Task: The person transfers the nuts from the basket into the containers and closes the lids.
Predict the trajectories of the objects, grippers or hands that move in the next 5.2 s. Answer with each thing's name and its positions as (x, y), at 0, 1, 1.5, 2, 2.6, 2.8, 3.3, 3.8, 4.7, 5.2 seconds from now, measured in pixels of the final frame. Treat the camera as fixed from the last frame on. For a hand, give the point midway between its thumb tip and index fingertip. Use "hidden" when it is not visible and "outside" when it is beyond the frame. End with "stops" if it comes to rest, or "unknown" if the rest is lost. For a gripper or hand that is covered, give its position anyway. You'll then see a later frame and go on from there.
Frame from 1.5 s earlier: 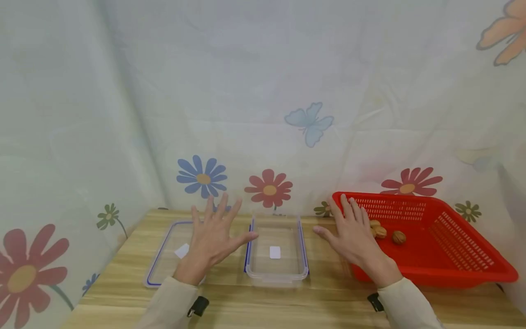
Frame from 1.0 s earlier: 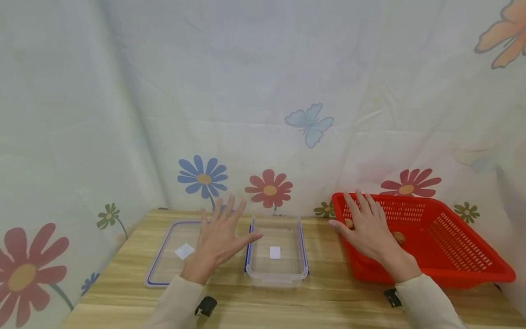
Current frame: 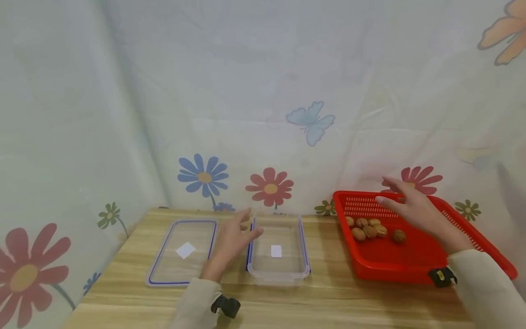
brown walnut: (399, 236) (399, 236) (399, 236) (399, 236) (399, 236) (399, 235) (399, 234) (397, 218) (369, 190) (355, 195)
right hand: (371, 189) (383, 194) (387, 199) (388, 208) (390, 224) (389, 228) (387, 231) (385, 215) (361, 188) (349, 193)

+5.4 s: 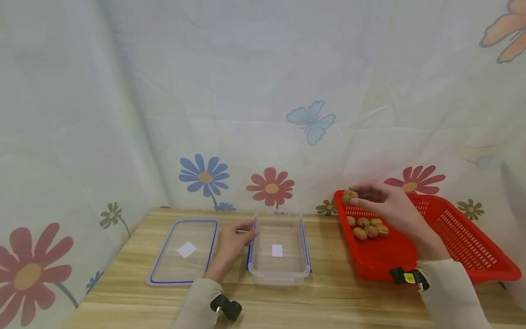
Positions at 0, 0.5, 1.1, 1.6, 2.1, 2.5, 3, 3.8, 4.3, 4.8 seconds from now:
brown walnut: (349, 197) (330, 203) (301, 219) (281, 235) (271, 249) (266, 259) (264, 265) (262, 268) stops
right hand: (344, 195) (325, 201) (296, 217) (276, 231) (265, 245) (259, 255) (258, 261) (259, 264) (265, 249) (280, 231)

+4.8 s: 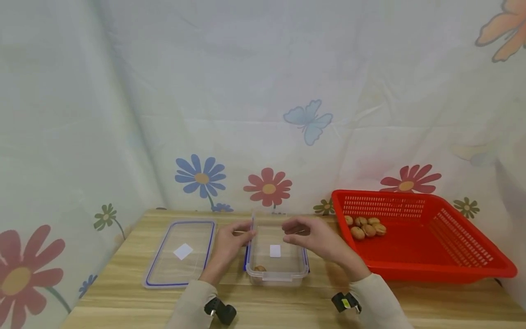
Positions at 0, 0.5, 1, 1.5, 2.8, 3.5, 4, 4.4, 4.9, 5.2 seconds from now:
right hand: (277, 231) (296, 215) (327, 197) (357, 181) (366, 199) (369, 214) (370, 221) (370, 226) (369, 227) (370, 221)

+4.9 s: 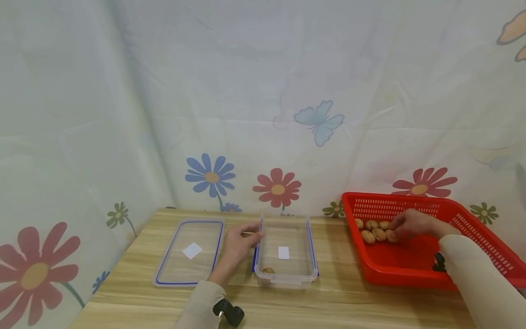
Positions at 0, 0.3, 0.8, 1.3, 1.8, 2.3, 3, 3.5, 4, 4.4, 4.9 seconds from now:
light tan walnut: (392, 236) (392, 229) (382, 207) (367, 197) (349, 199) (330, 209) (310, 226) (294, 245) (285, 259) (281, 267) (281, 270)
right hand: (380, 231) (381, 225) (371, 205) (358, 196) (343, 197) (325, 207) (305, 223) (288, 241) (279, 256) (276, 263) (278, 267)

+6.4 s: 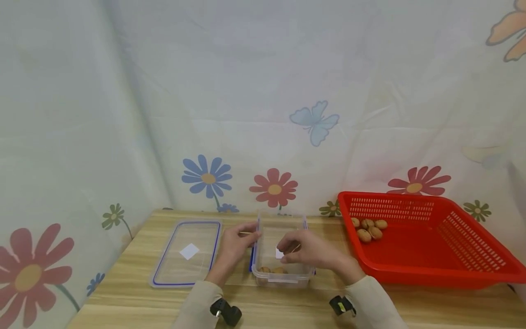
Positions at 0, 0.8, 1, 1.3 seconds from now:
right hand: (274, 254) (290, 231) (296, 223) (310, 212)

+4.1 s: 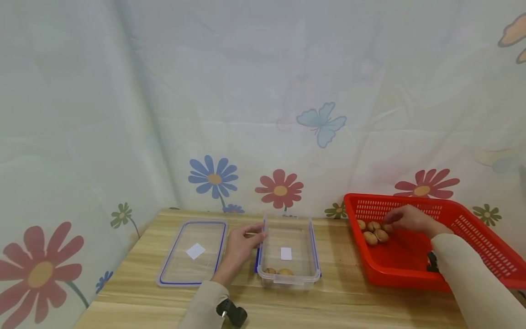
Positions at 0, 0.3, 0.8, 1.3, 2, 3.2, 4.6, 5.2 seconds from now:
small tan walnut: (388, 228) (389, 230) (390, 231) (388, 220) (381, 200) (356, 198) (317, 237) (303, 251)
right hand: (376, 223) (379, 227) (380, 229) (378, 219) (370, 199) (349, 197) (309, 234) (296, 250)

